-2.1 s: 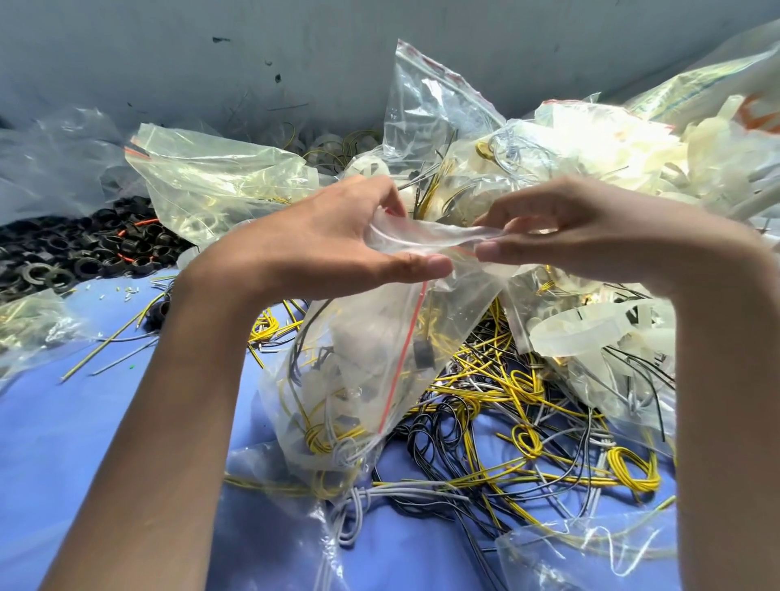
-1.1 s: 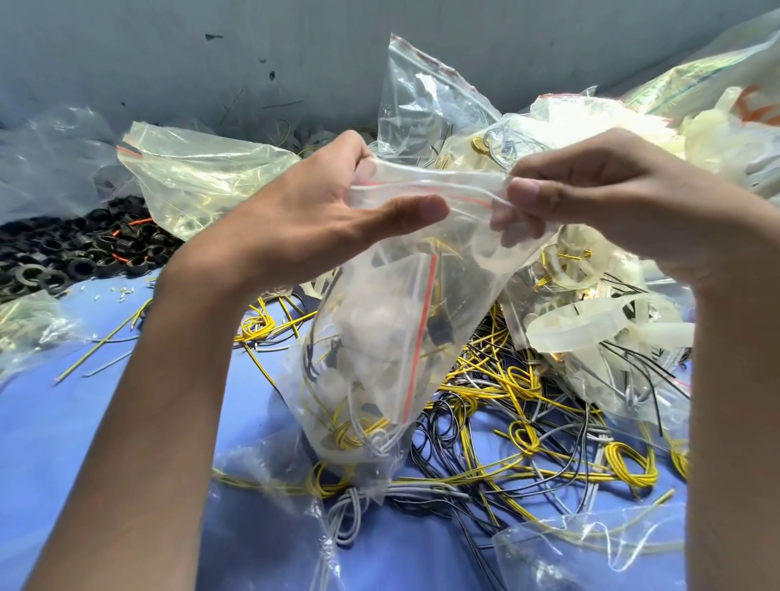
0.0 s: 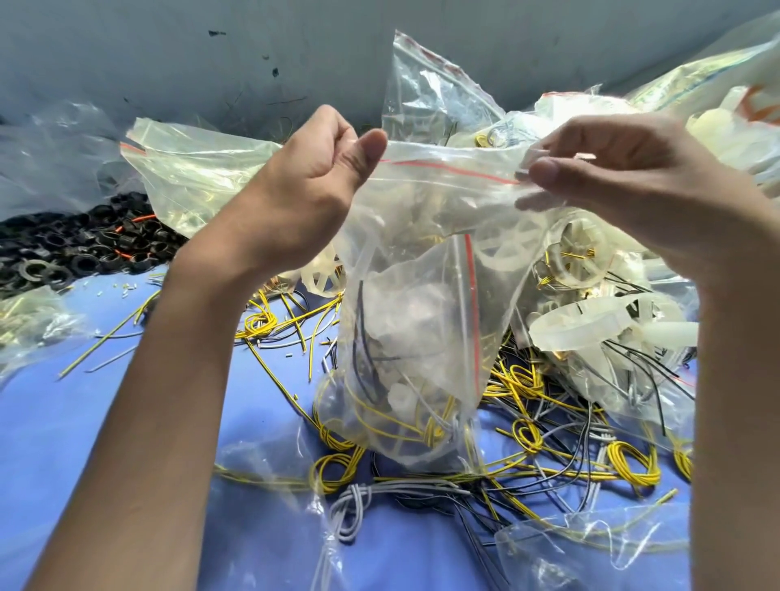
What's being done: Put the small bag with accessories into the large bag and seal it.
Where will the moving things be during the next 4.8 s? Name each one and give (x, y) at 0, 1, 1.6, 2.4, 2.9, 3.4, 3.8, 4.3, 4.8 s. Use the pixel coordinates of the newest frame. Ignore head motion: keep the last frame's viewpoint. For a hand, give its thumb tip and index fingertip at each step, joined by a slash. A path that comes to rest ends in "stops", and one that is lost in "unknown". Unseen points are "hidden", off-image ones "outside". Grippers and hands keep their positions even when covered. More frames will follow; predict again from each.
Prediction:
large clear zip bag filled with parts and cables: (427, 305) (427, 310) (434, 286) (440, 289) (418, 284) (426, 311) (426, 319) (431, 269) (422, 281)
left hand: (384, 122)/(353, 162) (366, 189)/(361, 186) (368, 136)/(346, 140) (354, 142)/(350, 177) (352, 107)/(354, 136) (389, 173)/(376, 193) (388, 203)/(379, 212) (338, 100)/(341, 108) (353, 115)/(353, 119)
right hand: (532, 177)/(524, 194) (552, 194)/(537, 217) (563, 146)/(560, 165) (558, 150)/(559, 156) (555, 166)/(542, 170) (537, 196)/(525, 197) (531, 208)/(518, 204) (552, 145)/(552, 143) (533, 169)/(538, 166)

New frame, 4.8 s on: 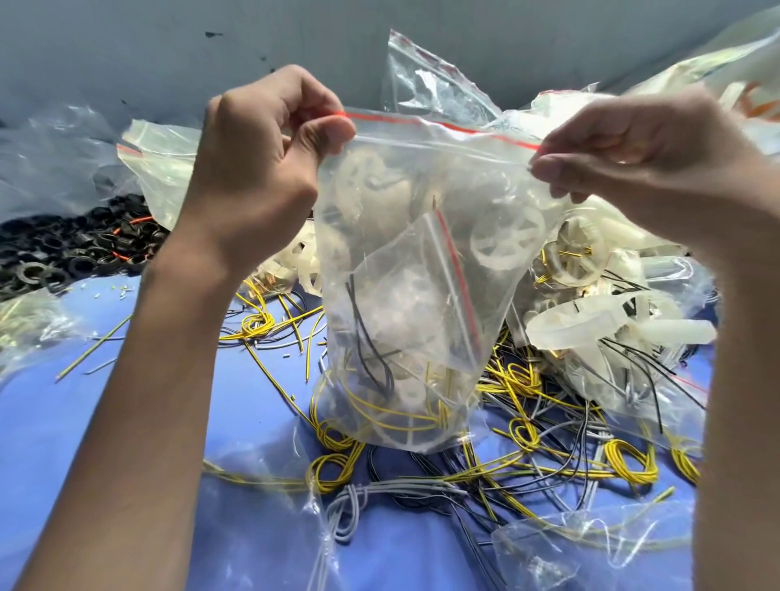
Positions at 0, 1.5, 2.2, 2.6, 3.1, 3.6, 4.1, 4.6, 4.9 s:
large clear zip bag filled with parts and cables: (417, 280) (425, 310) (420, 313) (417, 316) stops
left hand: (346, 114)/(346, 118) (409, 191)/(401, 186) (408, 187)/(398, 185) (408, 191)/(401, 189) (425, 201)/(416, 197) (440, 195)/(434, 194) (423, 183)/(429, 178) (429, 179)/(432, 174) (427, 176)/(430, 168)
right hand: (527, 167)/(531, 164) (494, 202)/(495, 199) (472, 190)/(468, 192) (461, 198)/(454, 204) (440, 204)/(440, 211) (444, 202)/(435, 217) (436, 193)/(436, 204) (433, 190)/(440, 201) (435, 187)/(441, 198)

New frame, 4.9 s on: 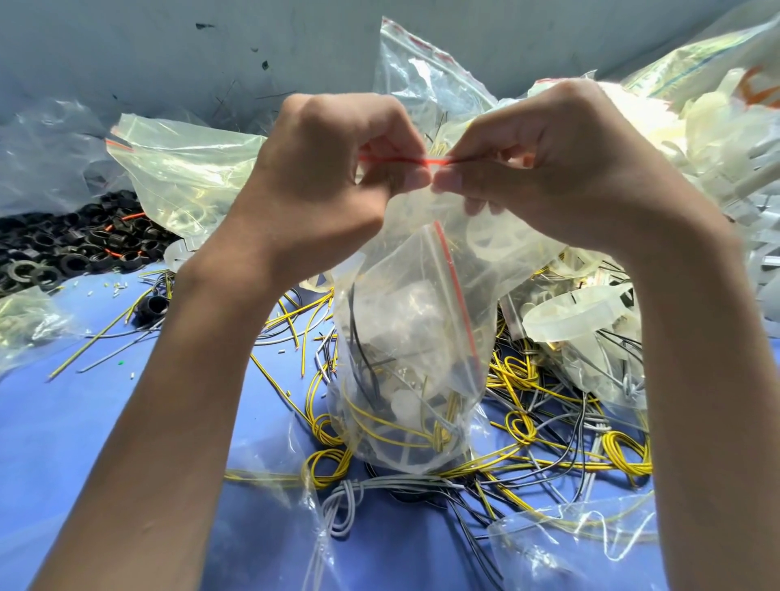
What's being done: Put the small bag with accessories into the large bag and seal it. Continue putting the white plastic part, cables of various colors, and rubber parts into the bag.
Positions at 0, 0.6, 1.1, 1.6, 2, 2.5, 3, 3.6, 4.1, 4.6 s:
large clear zip bag filled with parts and cables: (412, 314) (413, 314) (412, 315) (412, 314) (412, 313) (437, 248) (501, 179) (395, 82) (476, 121) (485, 114)
left hand: (419, 166)/(422, 158) (422, 171)/(418, 163) (420, 173)/(420, 167) (430, 168)/(425, 168) (418, 159)/(418, 153) (427, 66)/(378, 34) (468, 245)/(462, 214) (327, 59)/(385, 49) (288, 106)/(316, 119) (287, 239)/(282, 228)
right hand: (427, 176)/(433, 188) (423, 177)/(431, 193) (422, 184)/(427, 198) (425, 176)/(430, 189) (422, 173)/(429, 195) (459, 154)/(466, 200) unknown

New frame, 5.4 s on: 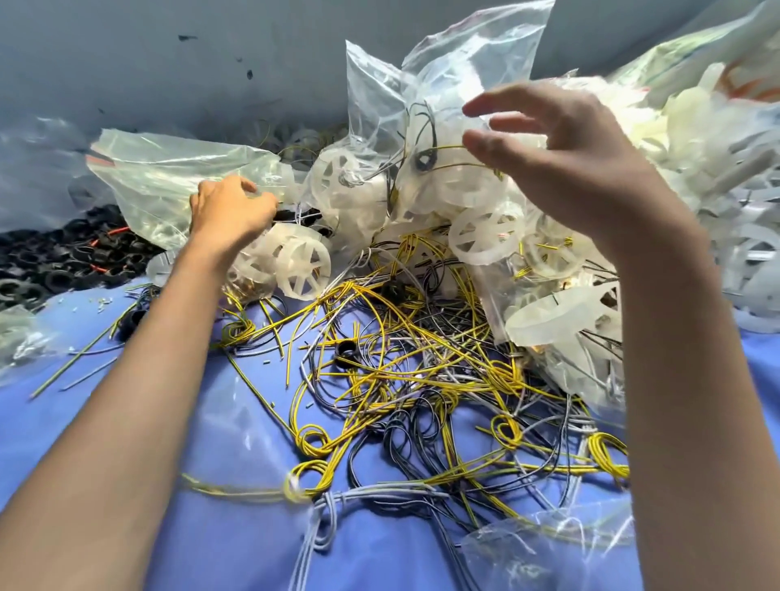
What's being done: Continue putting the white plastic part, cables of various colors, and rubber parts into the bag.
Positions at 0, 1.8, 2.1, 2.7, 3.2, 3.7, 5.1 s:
clear zip bag with red seal line: (177, 180) (387, 154) (399, 124) (326, 191) (383, 210) (395, 218) (402, 223)
left hand: (268, 200)/(256, 191) (228, 80)/(228, 67) (393, 238)/(409, 133) (374, 169)/(348, 131) (400, 131)/(385, 61) (443, 167)/(413, 109) (384, 190)/(406, 159)
right hand: (462, 131)/(460, 102) (481, 138)/(471, 118) (462, 136)/(455, 104) (407, 155)/(400, 114) (451, 138)/(447, 86) (442, 114)/(452, 109) (504, 142)/(518, 104)

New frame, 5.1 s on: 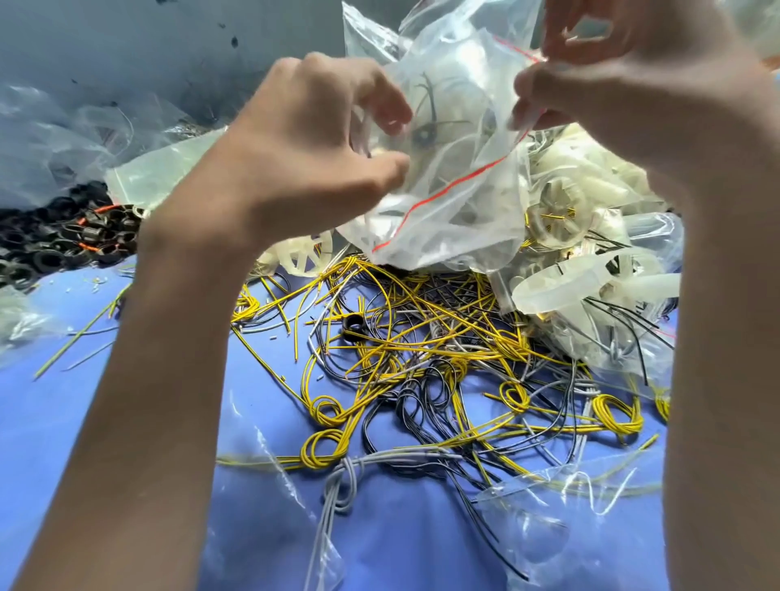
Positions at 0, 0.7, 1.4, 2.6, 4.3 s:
clear zip bag with red seal line: (451, 158) (410, 125) (418, 161) (331, 249) (356, 300)
white plastic spoked wheel: (305, 251) (305, 251) (305, 251) (410, 221) (285, 389)
left hand: (398, 150)/(419, 118) (326, 128)/(363, 1) (331, 132)/(338, 113) (435, 158)/(435, 150) (286, 161)/(292, 171)
right hand: (521, 99)/(541, 53) (472, 173)/(411, 96) (469, 233)/(421, 108) (401, 230)/(376, 157) (421, 251)/(424, 241)

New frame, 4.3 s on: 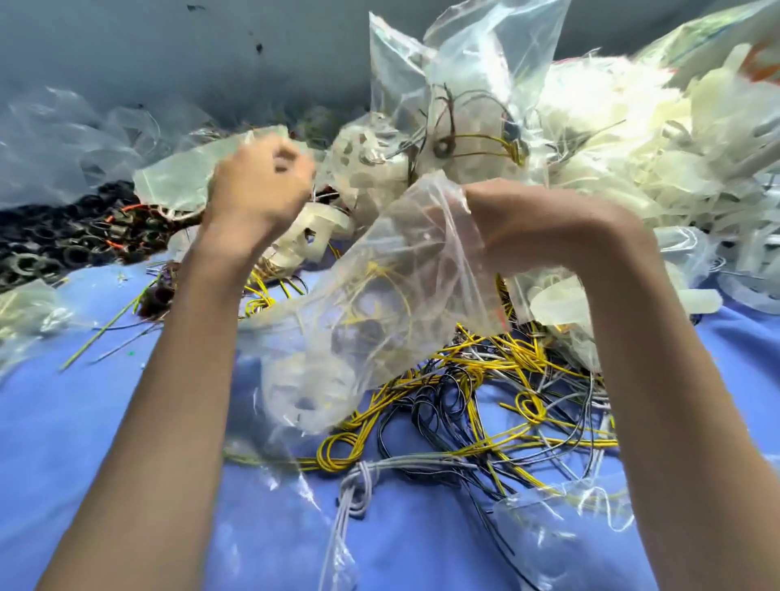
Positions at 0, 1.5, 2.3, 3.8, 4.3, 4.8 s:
clear zip bag with red seal line: (372, 305) (390, 324) (365, 300) (359, 288) stops
white plastic spoked wheel: hidden (547, 56) (439, 220) (339, 346) stops
left hand: (310, 167)/(315, 176) (510, 214)/(495, 167) (443, 147)/(448, 145) (520, 365)/(535, 350) (524, 355)/(534, 352) (536, 367)/(541, 355)
right hand: (440, 258)/(443, 249) (497, 98)/(517, 50) (407, 231)/(398, 175) (474, 202)/(475, 212) (465, 210)/(464, 217) (460, 217)/(459, 223)

